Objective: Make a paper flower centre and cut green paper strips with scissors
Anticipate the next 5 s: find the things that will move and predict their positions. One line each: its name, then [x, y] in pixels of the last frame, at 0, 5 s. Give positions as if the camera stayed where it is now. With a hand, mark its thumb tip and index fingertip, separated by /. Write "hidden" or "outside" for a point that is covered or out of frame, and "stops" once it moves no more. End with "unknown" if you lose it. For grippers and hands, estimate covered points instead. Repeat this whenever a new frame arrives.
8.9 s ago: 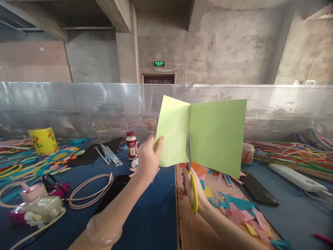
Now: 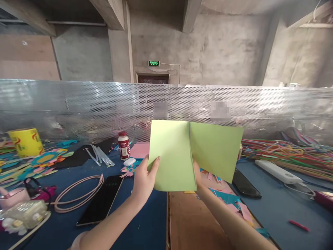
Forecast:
light green paper sheet: [173, 156] [164, 171]
yellow and red handled scissors: [194, 158] [185, 188]
light green paper offcut: [214, 149] [139, 151]
left hand: [159, 159]/[159, 156] [149, 159]/[154, 155]
right hand: [185, 157]/[185, 160] [180, 175]/[184, 171]

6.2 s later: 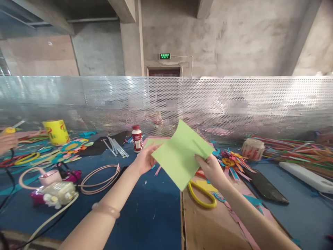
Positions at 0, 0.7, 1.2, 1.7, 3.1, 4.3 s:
light green paper sheet: [183, 154] [177, 159] [177, 160] [177, 160] [184, 172] [186, 170]
left hand: [158, 145]/[165, 143] [175, 155]/[175, 147] [174, 155]/[175, 150] [174, 156]/[174, 147] [181, 168]/[186, 160] [183, 165]/[183, 158]
right hand: [195, 156]/[189, 150] [194, 173]/[178, 157] [191, 174]/[176, 160] [190, 174]/[175, 160] [186, 166]/[182, 163] [186, 165]/[183, 164]

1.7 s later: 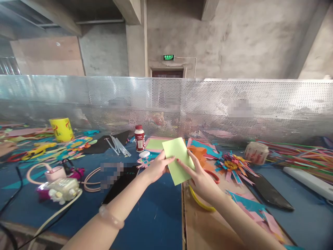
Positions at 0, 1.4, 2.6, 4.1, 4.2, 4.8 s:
light green paper sheet: [179, 160] [187, 172] [188, 171] [179, 166] [179, 166] [176, 162]
left hand: [177, 156]/[177, 147] [183, 169]/[189, 161] [185, 166]/[185, 159] [172, 153]/[170, 160] [172, 153]/[169, 160] [169, 149]/[170, 153]
right hand: [192, 175]/[178, 161] [188, 167]/[184, 164] [188, 166]/[186, 165] [179, 184]/[175, 187] [179, 184]/[176, 191] [183, 189]/[191, 200]

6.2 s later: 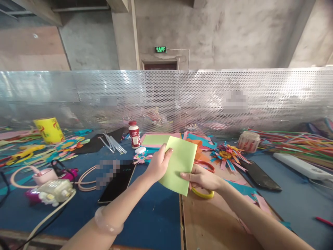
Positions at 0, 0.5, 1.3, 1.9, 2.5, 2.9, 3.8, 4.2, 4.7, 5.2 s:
light green paper sheet: [178, 165] [179, 166] [182, 169] [188, 175] [184, 159] [184, 155] [169, 150] [172, 151] [184, 149] [179, 141]
left hand: [172, 149]/[172, 152] [174, 150]/[176, 151] [177, 154]/[178, 156] [181, 162]/[181, 161] [177, 155]/[181, 155] [177, 152]/[178, 156] [166, 144]/[164, 148] [162, 142]/[163, 152] [173, 153]/[173, 147] [169, 149]/[167, 143]
right hand: [181, 174]/[184, 186] [184, 169]/[192, 175] [192, 160]/[203, 170] [198, 151]/[203, 162] [199, 144]/[196, 153] [196, 149]/[198, 157] [178, 167]/[181, 149] [176, 170]/[183, 149] [199, 151]/[198, 157] [191, 154]/[190, 153]

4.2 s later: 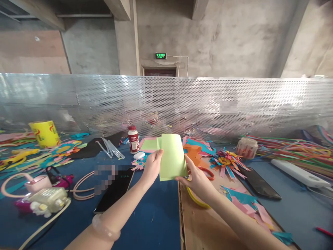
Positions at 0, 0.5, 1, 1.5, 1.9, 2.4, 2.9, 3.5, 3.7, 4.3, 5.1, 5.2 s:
light green paper sheet: [172, 158] [185, 155] [180, 147] [172, 145] [175, 148] [175, 146] [162, 141] [157, 119] [152, 113] [171, 121] [179, 126] [179, 126]
yellow and red handled scissors: [191, 191] [191, 191] [191, 191] [191, 191] [191, 179] [185, 174] [174, 174] [196, 158] [194, 157] [180, 165] [183, 165] [184, 165]
left hand: [163, 149]/[164, 159] [174, 159]/[173, 154] [169, 156]/[168, 150] [164, 152]/[163, 147] [166, 154]/[167, 150] [168, 154]/[170, 153] [163, 146]/[164, 141] [146, 131]/[145, 128] [142, 126]/[140, 124] [155, 131]/[152, 128] [162, 135]/[159, 136] [162, 136]/[159, 136]
right hand: [177, 178]/[184, 155] [200, 158]/[198, 164] [192, 160]/[190, 160] [193, 189]/[190, 172] [196, 186]/[193, 170] [192, 177]/[188, 166] [182, 176]/[188, 156] [196, 166]/[194, 158] [193, 167]/[192, 163] [184, 174]/[181, 167] [186, 177]/[182, 170] [186, 176]/[183, 171]

